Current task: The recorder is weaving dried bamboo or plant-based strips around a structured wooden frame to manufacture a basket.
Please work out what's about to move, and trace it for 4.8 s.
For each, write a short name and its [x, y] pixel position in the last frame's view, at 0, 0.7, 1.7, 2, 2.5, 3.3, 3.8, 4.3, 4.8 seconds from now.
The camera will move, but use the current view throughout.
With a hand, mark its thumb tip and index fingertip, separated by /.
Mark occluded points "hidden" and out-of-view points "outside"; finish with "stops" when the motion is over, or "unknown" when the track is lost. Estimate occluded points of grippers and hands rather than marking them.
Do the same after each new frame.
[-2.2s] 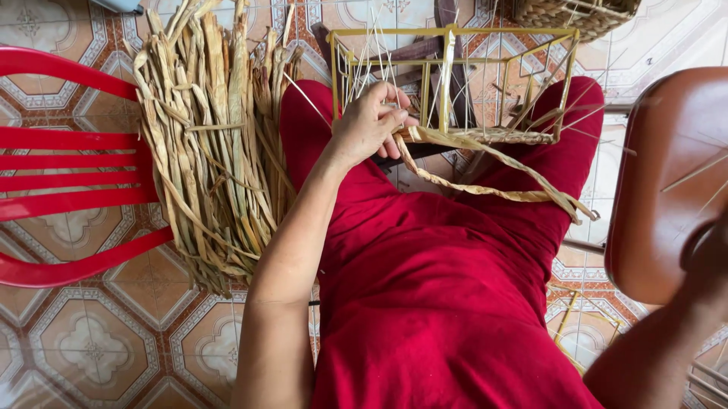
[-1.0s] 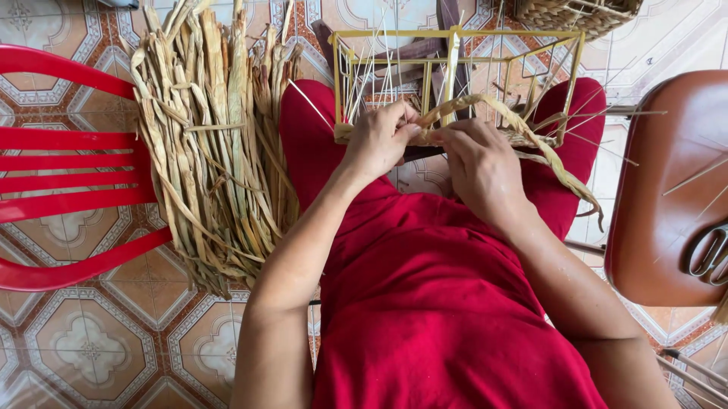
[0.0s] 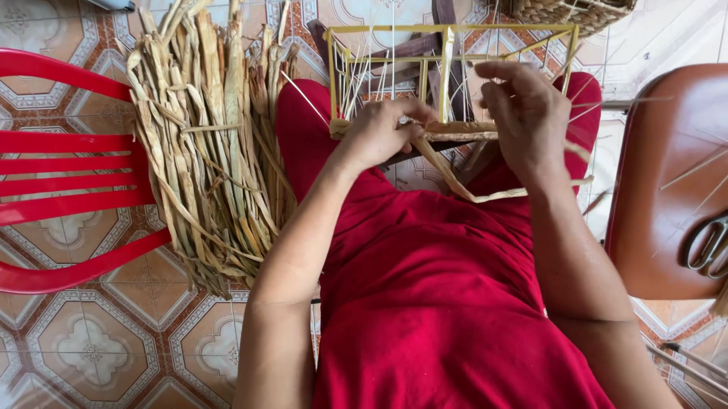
dried plant weaving strip: [489, 132] [522, 158] [503, 110] [508, 92] [436, 66] [510, 130] [589, 161] [583, 154] [603, 164]
twisted dried plant weaving strip: [483, 198] [533, 195] [537, 164] [500, 163] [503, 157] [498, 152] [497, 159] [483, 178] [569, 151]
left hand: [425, 127]/[431, 119] [430, 125]/[424, 110] [425, 118]/[423, 126] [434, 122]/[441, 121] [432, 149]/[439, 109] [427, 134]/[432, 120] [416, 130]/[424, 114] [430, 130]/[453, 128] [452, 133]/[449, 122]
right hand: [490, 83]/[482, 69] [438, 176]/[445, 168] [457, 117]/[453, 99] [451, 105]/[444, 82] [471, 92]/[464, 90] [564, 177]/[567, 177] [672, 192]/[684, 186] [491, 198]/[494, 179] [471, 145]/[475, 143]

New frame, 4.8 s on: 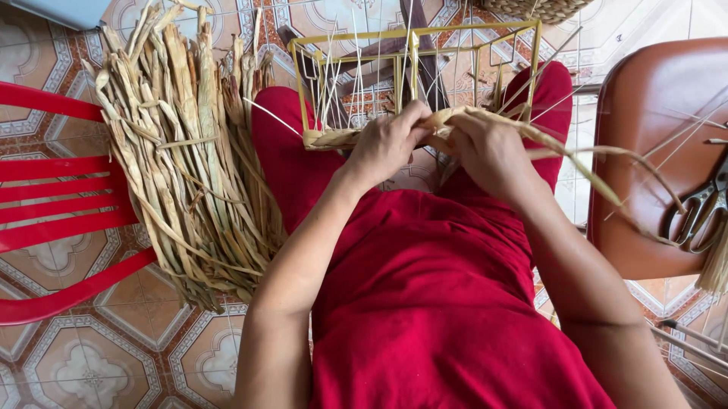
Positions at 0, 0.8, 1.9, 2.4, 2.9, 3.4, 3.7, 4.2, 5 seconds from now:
dried plant weaving strip: [580, 150] [605, 160] [499, 152] [562, 88] [555, 115] [496, 135] [527, 134] [493, 146] [492, 154]
twisted dried plant weaving strip: [546, 139] [544, 114] [517, 142] [551, 114] [466, 152] [489, 154] [514, 159] [520, 143] [530, 115]
left hand: [430, 129]/[426, 119] [440, 116]/[437, 120] [454, 140]/[452, 127] [444, 133]/[444, 122] [456, 120]/[454, 120] [465, 120]/[468, 120] [435, 105]/[430, 88] [468, 129]/[469, 119] [466, 133]/[464, 122]
right hand: [450, 140]/[454, 138] [521, 138]/[507, 142] [554, 142]/[556, 131] [455, 144]/[452, 112] [526, 138]/[509, 137] [510, 143]/[518, 136] [550, 161]/[556, 144] [513, 163]/[511, 150] [524, 132]/[531, 107]

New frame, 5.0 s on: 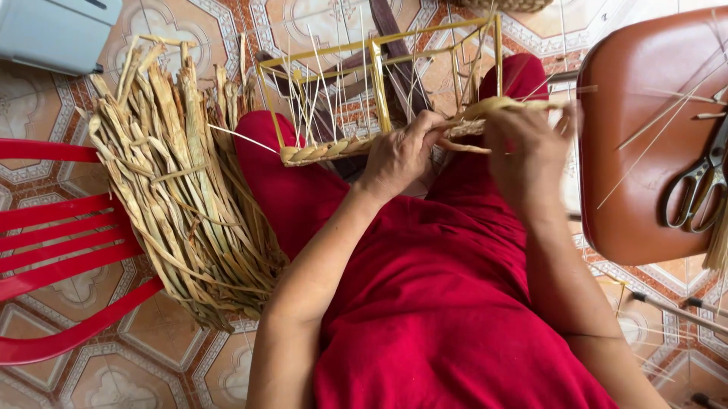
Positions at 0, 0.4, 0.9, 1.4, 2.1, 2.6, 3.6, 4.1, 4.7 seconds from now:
dried plant weaving strip: [469, 149] [531, 169] [466, 142] [480, 147] [467, 141] [499, 145] [568, 105] [505, 115] [555, 98]
twisted dried plant weaving strip: [500, 106] [495, 123] [513, 117] [492, 130] [491, 131] [485, 123] [539, 156] [468, 141] [512, 151]
left hand: [441, 130]/[437, 120] [439, 133]/[439, 125] [448, 121]/[447, 104] [460, 125]/[458, 122] [453, 121]/[444, 94] [474, 124]/[464, 124] [452, 134]/[449, 128] [462, 111]/[458, 105] [465, 124]/[471, 120]
right hand: [496, 123]/[499, 98] [466, 152]/[460, 131] [518, 143]/[509, 142] [499, 140]/[511, 120] [483, 161]/[492, 139] [515, 123]/[509, 114] [473, 129]/[467, 117] [523, 133]/[512, 130] [582, 123]/[610, 83]

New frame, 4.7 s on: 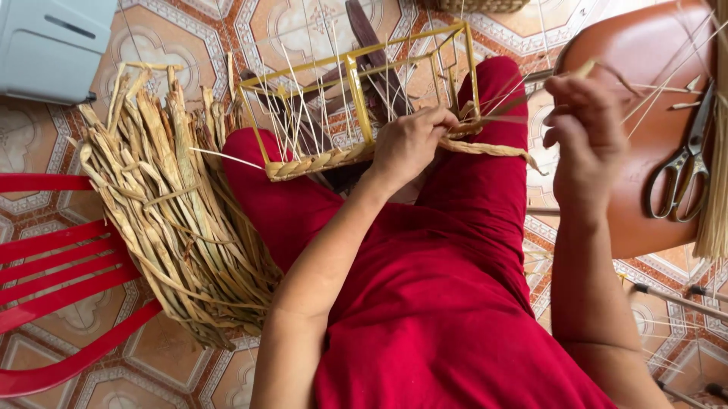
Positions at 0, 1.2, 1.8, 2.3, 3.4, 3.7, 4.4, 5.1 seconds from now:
gold basket frame with woven base: [359, 102] [352, 103] [353, 101] [350, 100] [348, 98] stops
dried plant weaving strip: [529, 97] [478, 138] [564, 129] [539, 130] [492, 166] [487, 164] [561, 118] [465, 60]
twisted dried plant weaving strip: [495, 150] [473, 129] [516, 115] [504, 123] [476, 130] [472, 126] [537, 182] [571, 218]
thin bamboo stick: hidden hidden outside [498, 138] [495, 148] [488, 158] [482, 168] [421, 133]
left hand: [447, 127]/[453, 123] [456, 131]/[451, 123] [451, 126]/[442, 125] [444, 126]/[439, 120] [452, 121]/[452, 119] [442, 117]/[429, 111] [470, 126]/[465, 121] [451, 105]/[440, 103]
right hand: [557, 120]/[581, 78] [495, 131]/[495, 114] [689, 130]/[685, 129] [472, 167]/[463, 150] [490, 135]/[493, 124] [484, 129]/[491, 125] [610, 109]/[620, 90] [458, 112]/[464, 93]

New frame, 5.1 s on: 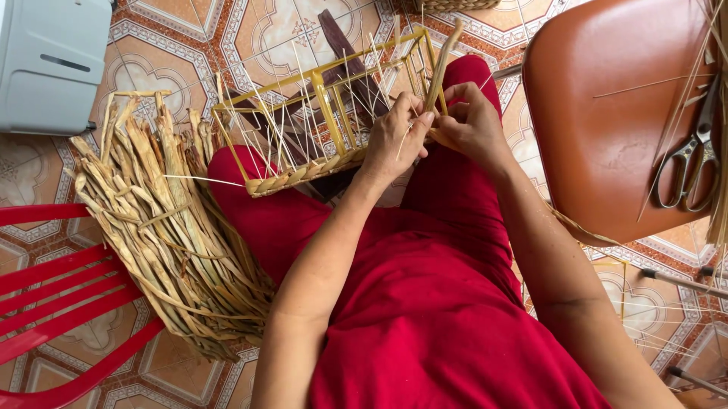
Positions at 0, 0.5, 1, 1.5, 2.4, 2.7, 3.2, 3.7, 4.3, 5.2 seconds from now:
dried plant weaving strip: [441, 68] [458, 87] [451, 65] [453, 65] [480, 86] [453, 76] [471, 80] [509, 98] [544, 95] [538, 90]
twisted dried plant weaving strip: [557, 216] [470, 156] [455, 159] [471, 156] [470, 154] [458, 154] [459, 157] [465, 159] [484, 170] [569, 160]
left hand: [431, 113]/[420, 111] [435, 115]/[430, 111] [437, 113]/[432, 122] [434, 116]/[433, 115] [436, 108]/[438, 104] [437, 148]/[435, 112] [421, 145]/[421, 121] [385, 156]/[385, 135] [442, 138]/[454, 117] [457, 107]/[448, 99]
right hand: [440, 119]/[445, 100] [451, 103]/[440, 97] [470, 116]/[477, 95] [492, 87]/[492, 79] [461, 100]/[459, 101] [482, 109]/[482, 107] [511, 101]/[498, 98] [537, 104]/[522, 108] [567, 116]/[544, 121] [468, 112]/[469, 102]

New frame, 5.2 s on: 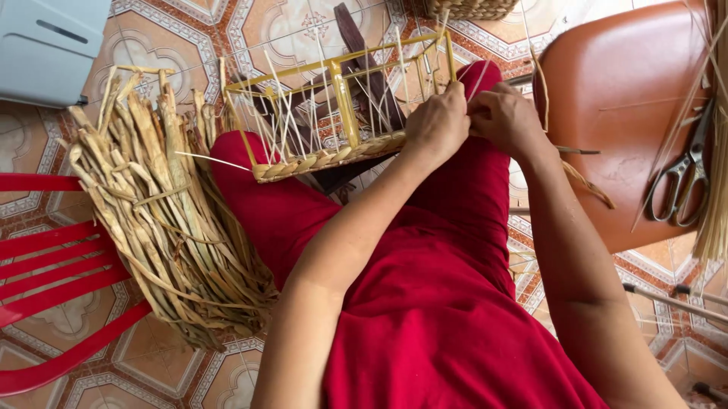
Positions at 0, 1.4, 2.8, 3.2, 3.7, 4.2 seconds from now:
gold basket frame with woven base: [344, 107] [346, 139] [345, 133] [346, 134] [347, 142] [344, 134]
dried plant weaving strip: [544, 102] [383, 232] [346, 295] [345, 307] [349, 311] [352, 306]
twisted dried plant weaving strip: [569, 173] [369, 224] [346, 262] [408, 282] [384, 235] [386, 183]
left hand: [464, 112]/[455, 103] [295, 213]/[287, 206] [314, 230]/[300, 196] [295, 213]/[297, 203] [321, 200]/[319, 199] [308, 207]/[314, 198]
right hand: [474, 117]/[476, 108] [491, 165]/[492, 152] [357, 286]/[345, 268] [320, 211]/[316, 185] [340, 229]/[320, 230] [354, 204]/[357, 193]

